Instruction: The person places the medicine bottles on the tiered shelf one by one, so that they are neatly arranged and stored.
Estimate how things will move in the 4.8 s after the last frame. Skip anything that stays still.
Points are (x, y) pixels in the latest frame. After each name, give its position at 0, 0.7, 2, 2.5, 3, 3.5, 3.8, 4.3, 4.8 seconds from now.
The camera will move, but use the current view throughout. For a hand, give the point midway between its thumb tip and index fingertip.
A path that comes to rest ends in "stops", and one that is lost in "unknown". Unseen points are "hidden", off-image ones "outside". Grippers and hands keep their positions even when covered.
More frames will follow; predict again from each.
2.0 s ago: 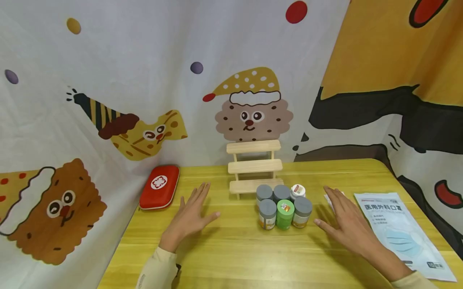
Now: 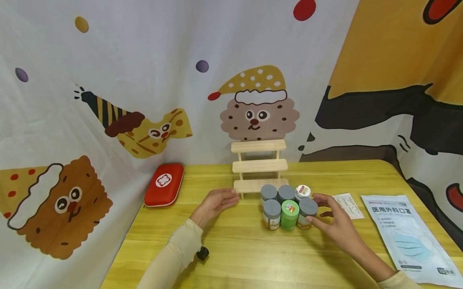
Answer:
grey-capped medicine bottle: (307, 213) (307, 214) (314, 179) (296, 161) (269, 149) (253, 133) (248, 132) (245, 136) (241, 134)
right hand: (312, 207) (311, 208) (319, 171) (299, 152) (274, 141) (257, 126) (251, 125) (247, 129) (243, 126)

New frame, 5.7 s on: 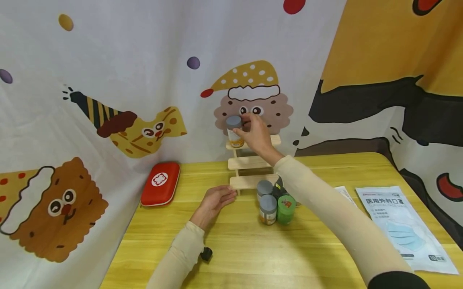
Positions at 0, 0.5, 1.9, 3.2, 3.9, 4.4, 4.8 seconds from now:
green medicine bottle: (286, 210) (286, 210) (286, 210) (288, 210) (299, 204) (300, 190) (297, 172)
right hand: (239, 123) (255, 131) (288, 196) (291, 208) (301, 202) (303, 186) (302, 169)

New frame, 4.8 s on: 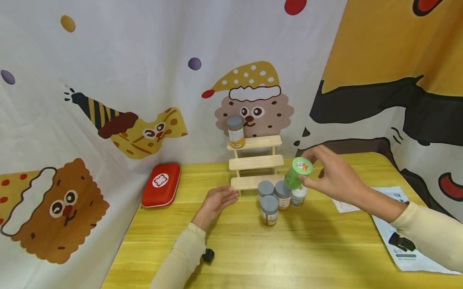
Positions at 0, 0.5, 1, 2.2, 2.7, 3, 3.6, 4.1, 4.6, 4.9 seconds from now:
green medicine bottle: (298, 173) (290, 160) (282, 148) (258, 133) (257, 130) stops
right hand: (304, 169) (295, 154) (287, 145) (261, 127) (260, 121) (258, 120) (258, 121) (264, 131) (268, 149) (269, 161)

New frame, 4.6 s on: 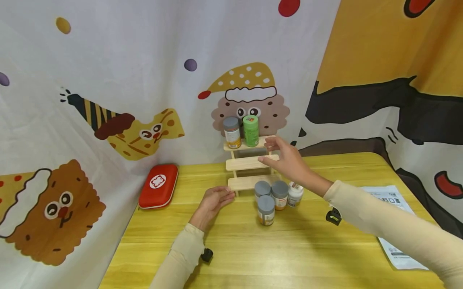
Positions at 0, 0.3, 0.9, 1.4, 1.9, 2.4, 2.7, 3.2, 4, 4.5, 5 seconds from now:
grey-capped medicine bottle: (266, 210) (266, 210) (266, 210) (266, 210) (265, 211) (264, 213) (263, 215) (263, 215) (267, 191) (269, 172) (270, 154)
right hand: (264, 149) (265, 160) (267, 190) (267, 204) (267, 206) (262, 213) (262, 213) (261, 211) (267, 183) (268, 165) (272, 145)

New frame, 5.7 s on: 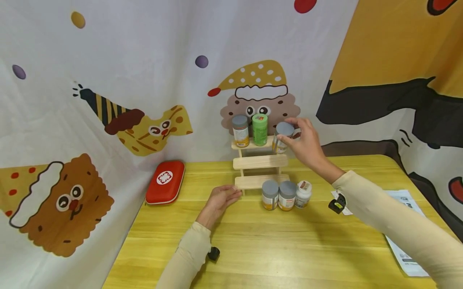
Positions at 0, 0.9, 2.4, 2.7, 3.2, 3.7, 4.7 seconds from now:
grey-capped medicine bottle: (283, 137) (279, 128) stops
right hand: (283, 128) (280, 118) (285, 131) (290, 138) (296, 163) (301, 179) (304, 188)

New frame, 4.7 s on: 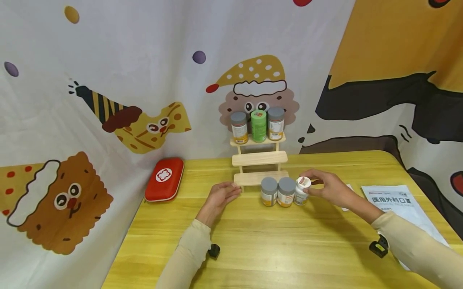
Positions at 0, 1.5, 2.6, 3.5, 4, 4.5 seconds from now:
small white medicine bottle: (302, 190) (289, 160) (260, 153) (244, 153) (241, 152) (242, 150)
right hand: (303, 185) (290, 155) (263, 149) (245, 150) (241, 146) (243, 143)

